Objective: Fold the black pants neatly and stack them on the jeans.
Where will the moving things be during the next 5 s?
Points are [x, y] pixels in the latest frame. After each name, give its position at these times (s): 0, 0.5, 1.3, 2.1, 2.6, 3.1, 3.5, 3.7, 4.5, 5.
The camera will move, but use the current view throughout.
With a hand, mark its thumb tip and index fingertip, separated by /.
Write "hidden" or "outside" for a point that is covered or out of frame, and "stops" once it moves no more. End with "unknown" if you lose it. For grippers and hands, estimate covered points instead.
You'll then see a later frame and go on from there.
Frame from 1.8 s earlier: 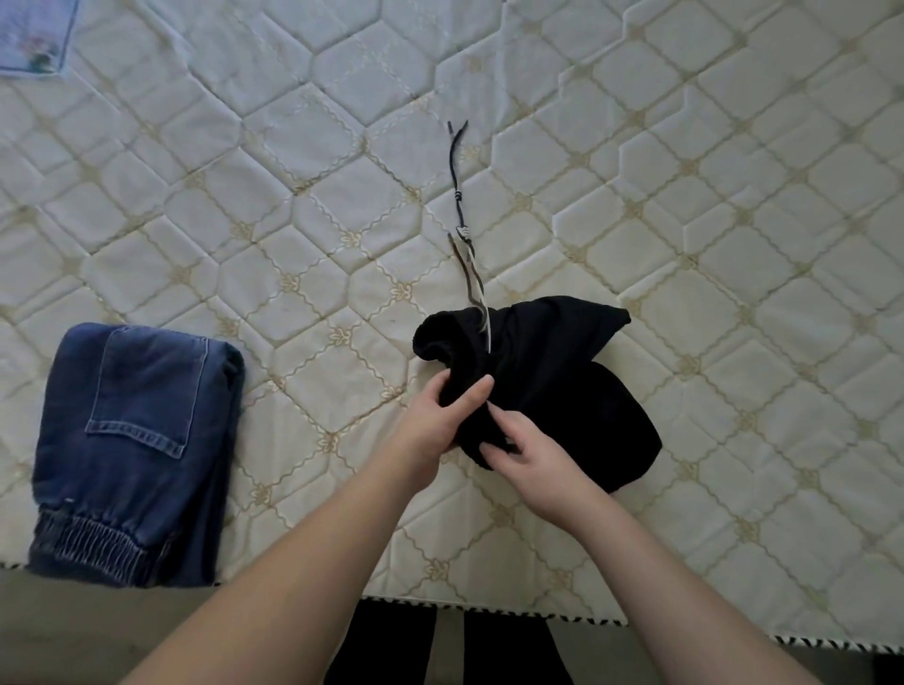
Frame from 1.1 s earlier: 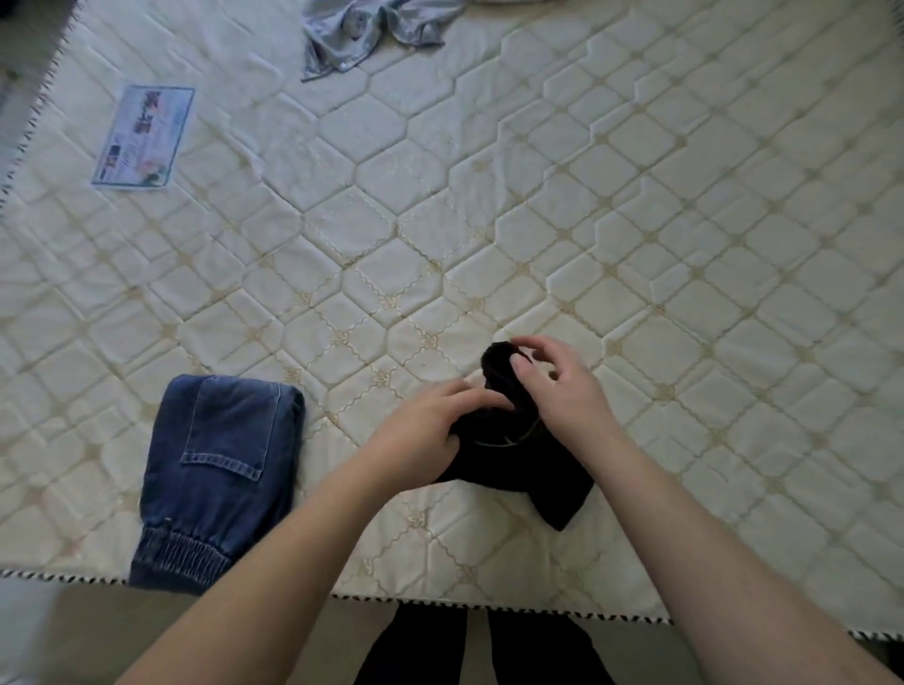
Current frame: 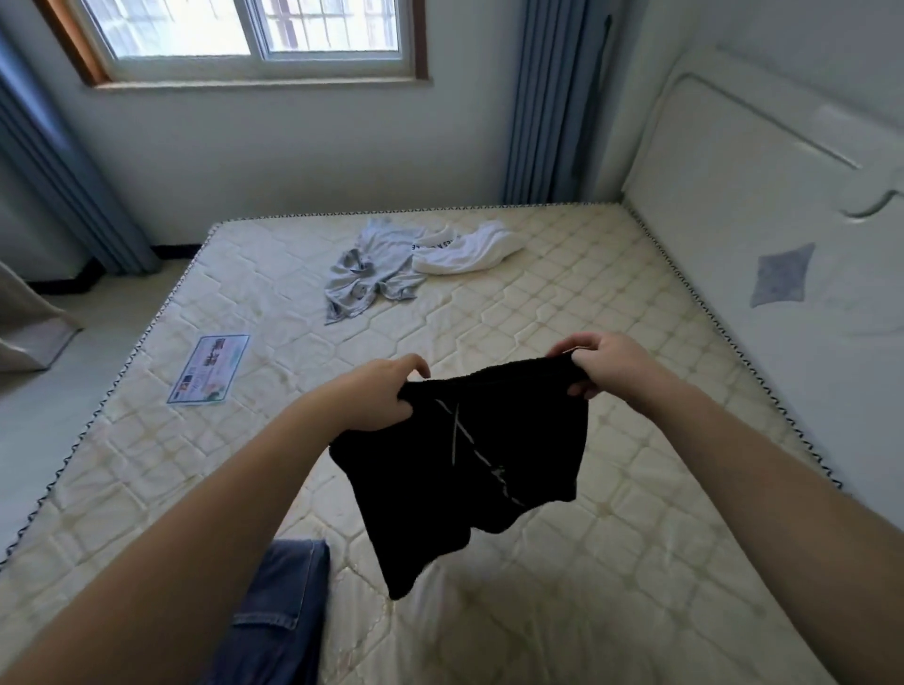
black drawstring shorts: [459, 459] [463, 375] [463, 367] [479, 354] [479, 352] [486, 344] [479, 385] [477, 373] [480, 367] [477, 391]
left hand: [403, 404]/[424, 378] [393, 286]/[422, 270] [364, 265]/[340, 254] [378, 190]/[362, 216] [381, 232]/[381, 212] [362, 206]/[379, 236] [409, 222]/[434, 261] [453, 222]/[477, 256] [460, 245]/[448, 233] [436, 235]/[447, 231]
right hand: [585, 362]/[551, 361] [627, 263]/[582, 260] [613, 204]/[624, 211] [622, 211]/[627, 203] [615, 248]/[611, 229] [621, 230]/[588, 244] [546, 240]/[527, 253] [503, 243]/[499, 260] [563, 251]/[514, 238] [525, 275]/[533, 259]

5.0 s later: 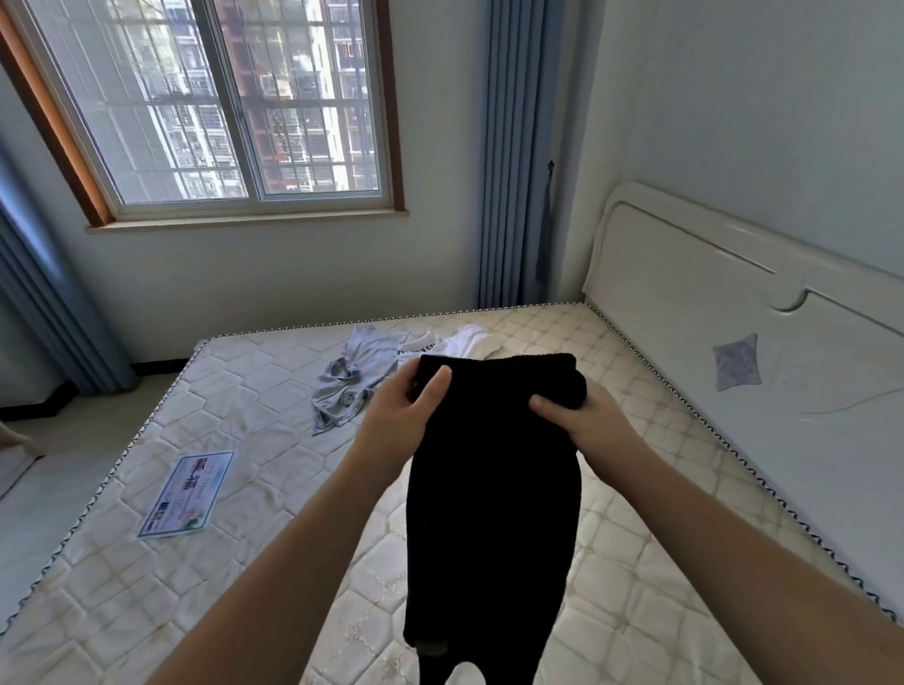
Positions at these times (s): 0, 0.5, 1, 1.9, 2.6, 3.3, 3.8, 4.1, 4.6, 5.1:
black drawstring shorts: [493, 508] [520, 509] [539, 539] [644, 464] [656, 507] [677, 665] [690, 673] [663, 680] outside [480, 680]
left hand: [447, 368]/[454, 362] [477, 442]/[455, 390] [544, 454]/[525, 428] [697, 395]/[683, 371] [549, 497]/[544, 470] [549, 646]/[527, 618] outside/[569, 677] outside outside outside
right hand: [526, 398]/[528, 379] [503, 408]/[522, 394] [560, 433]/[565, 417] [693, 489]/[669, 494] [766, 480]/[752, 470] [802, 611]/[788, 593] [787, 600]/[782, 591] [727, 582]/[721, 575] [535, 588]/[528, 585] [489, 585]/[476, 570]

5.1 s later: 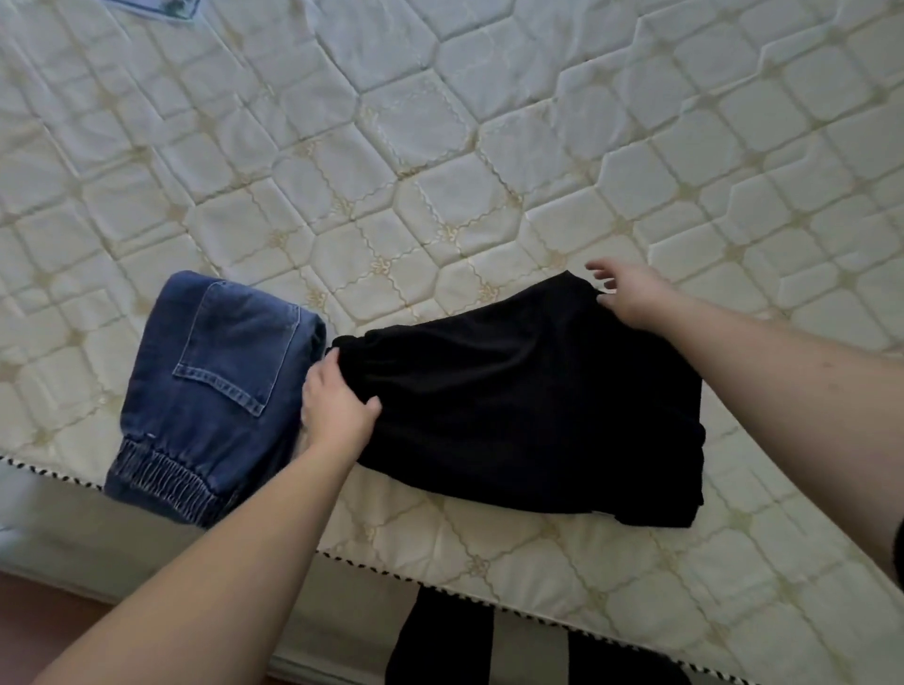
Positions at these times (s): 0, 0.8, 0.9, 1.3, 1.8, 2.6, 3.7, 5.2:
black drawstring shorts: [530, 403] [544, 412] [564, 412] [575, 414] [575, 415] [566, 411] [551, 401] [524, 421]
left hand: [374, 396]/[333, 352] [561, 383]/[562, 369] [585, 363]/[592, 340] [615, 344]/[632, 321] [647, 314]/[637, 316] [603, 301]/[591, 283] [573, 286]/[568, 270] [566, 398]/[556, 352]
right hand: [598, 300]/[588, 270] [681, 362]/[693, 346] [690, 361]/[696, 354] [705, 381]/[708, 370] [682, 324]/[682, 336] [674, 329]/[689, 322] [675, 316]/[664, 289] [629, 377]/[633, 344]

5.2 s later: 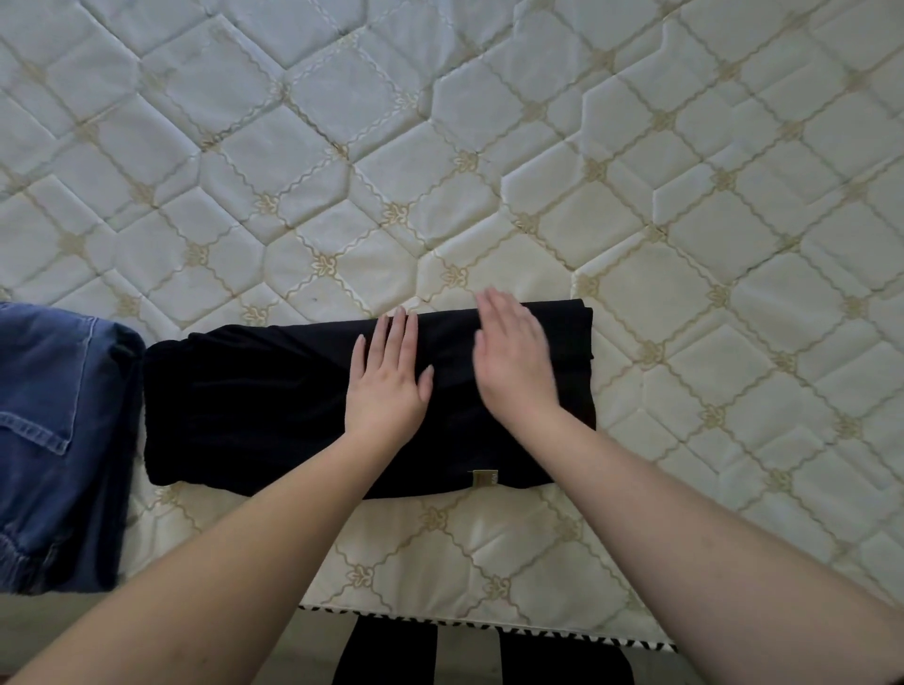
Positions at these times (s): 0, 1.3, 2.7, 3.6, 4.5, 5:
black drawstring shorts: [374, 403] [449, 397] [423, 419] [410, 421] [402, 416] [397, 416]
left hand: [427, 368]/[407, 318] [510, 407]/[516, 361] [365, 332]/[434, 333] [358, 376]/[348, 343] [309, 370]/[304, 349] [307, 381]/[280, 360]
right hand: [483, 331]/[486, 293] [640, 343]/[655, 344] [434, 374]/[420, 336] [424, 361]/[429, 342] [413, 363]/[404, 338] [440, 365]/[443, 336]

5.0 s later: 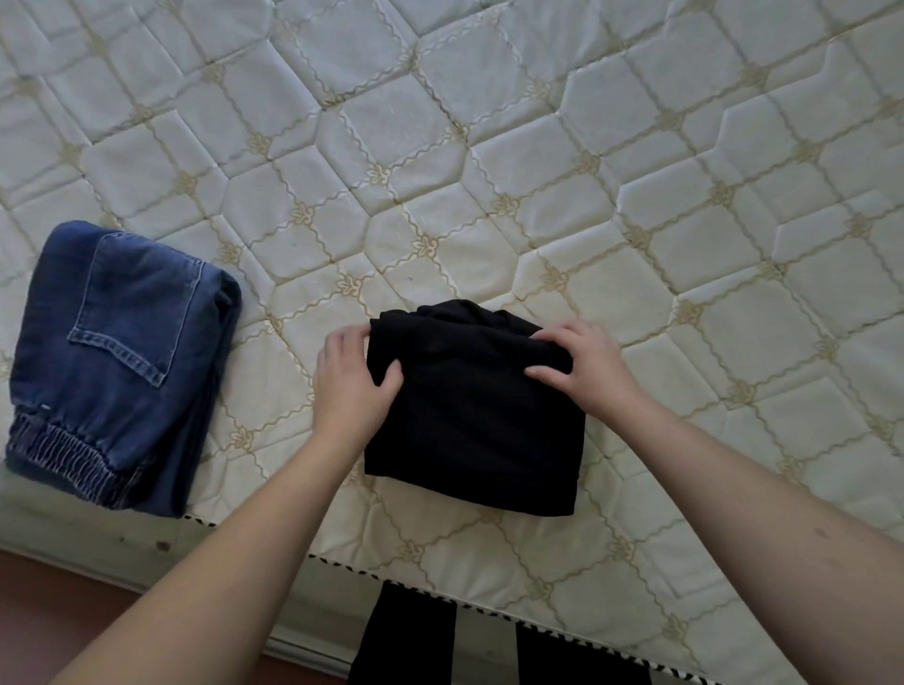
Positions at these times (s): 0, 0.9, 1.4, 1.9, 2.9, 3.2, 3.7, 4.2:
black drawstring shorts: [476, 410] [480, 415] [550, 334] [557, 324] stops
left hand: [397, 360]/[372, 334] [418, 386]/[428, 310] [440, 329]/[422, 271] [438, 400]/[469, 360] [480, 278]/[470, 263] [479, 293]/[455, 285] [490, 267]/[468, 273] [490, 292]/[447, 276]
right hand: [526, 367]/[531, 338] [568, 387]/[563, 370] [696, 346]/[718, 340] [676, 446]/[659, 408] [568, 362]/[565, 356] [557, 370]/[550, 394] [619, 358]/[603, 369] [620, 406]/[625, 417]

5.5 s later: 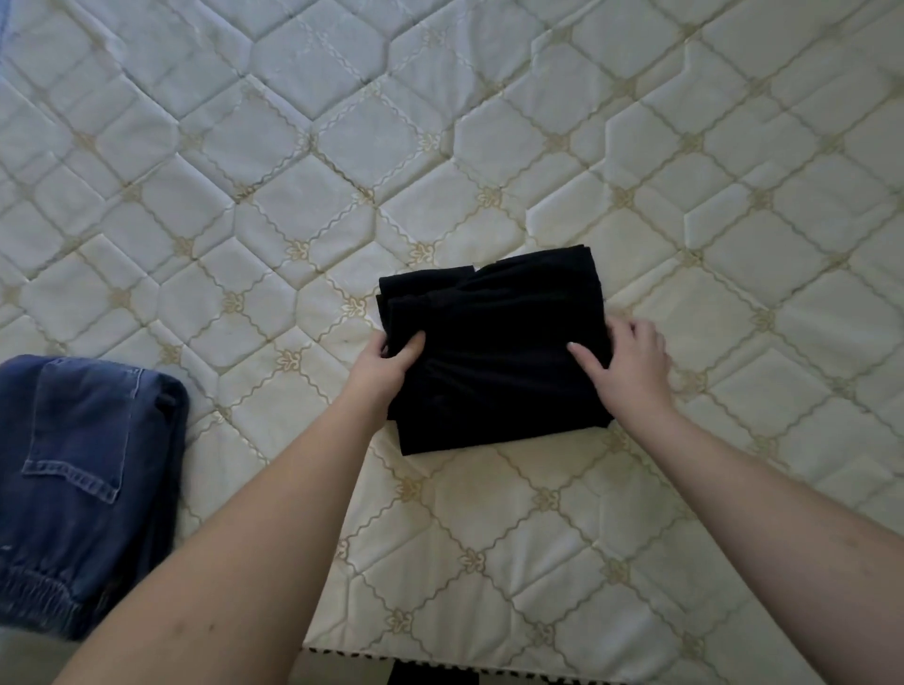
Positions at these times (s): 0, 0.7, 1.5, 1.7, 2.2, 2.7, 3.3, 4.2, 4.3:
black drawstring shorts: [494, 350] [532, 489] hidden hidden hidden hidden outside outside outside
left hand: [426, 329]/[416, 328] [442, 509]/[420, 431] unknown
right hand: [574, 342]/[604, 318] [628, 460]/[662, 406] unknown

